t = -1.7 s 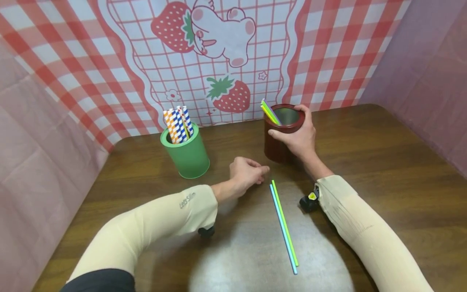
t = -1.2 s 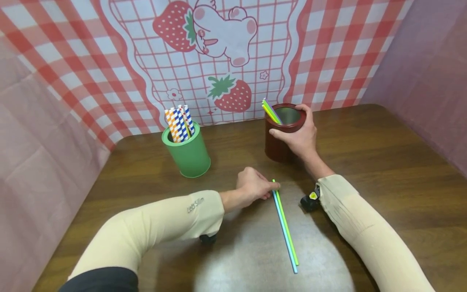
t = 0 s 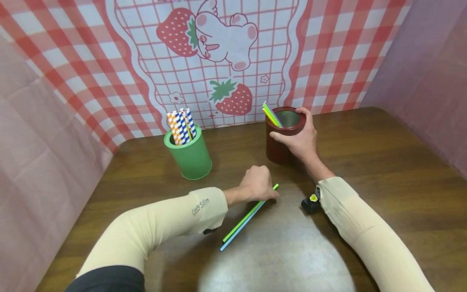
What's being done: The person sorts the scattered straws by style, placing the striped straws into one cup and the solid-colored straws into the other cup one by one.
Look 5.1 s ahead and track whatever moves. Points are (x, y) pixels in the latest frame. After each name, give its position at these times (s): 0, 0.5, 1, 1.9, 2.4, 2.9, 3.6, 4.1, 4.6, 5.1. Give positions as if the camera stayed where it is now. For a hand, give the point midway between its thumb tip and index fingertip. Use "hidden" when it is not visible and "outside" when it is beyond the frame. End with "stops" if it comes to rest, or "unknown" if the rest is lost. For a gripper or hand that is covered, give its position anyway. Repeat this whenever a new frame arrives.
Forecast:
green straw: (250, 213) (250, 202) (253, 167) (257, 89) (261, 72) (270, 90) hidden hidden hidden hidden
left hand: (277, 195) (275, 179) (269, 139) (259, 60) (261, 45) (272, 64) (268, 79) (261, 93) (266, 135) (274, 166)

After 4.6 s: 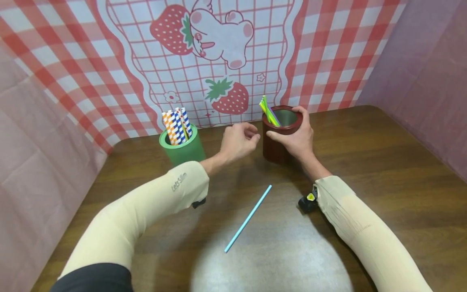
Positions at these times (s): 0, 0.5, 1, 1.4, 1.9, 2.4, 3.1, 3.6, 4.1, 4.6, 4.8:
light blue straw: (248, 218) (248, 218) (248, 218) (249, 219) (248, 219) (250, 194) (252, 132) (257, 84) (261, 91) (267, 114) (267, 114)
left hand: (262, 134) (271, 165) (275, 186) (272, 193) (271, 191) (270, 164) (258, 98) (252, 55) (257, 64) (259, 72) (254, 73)

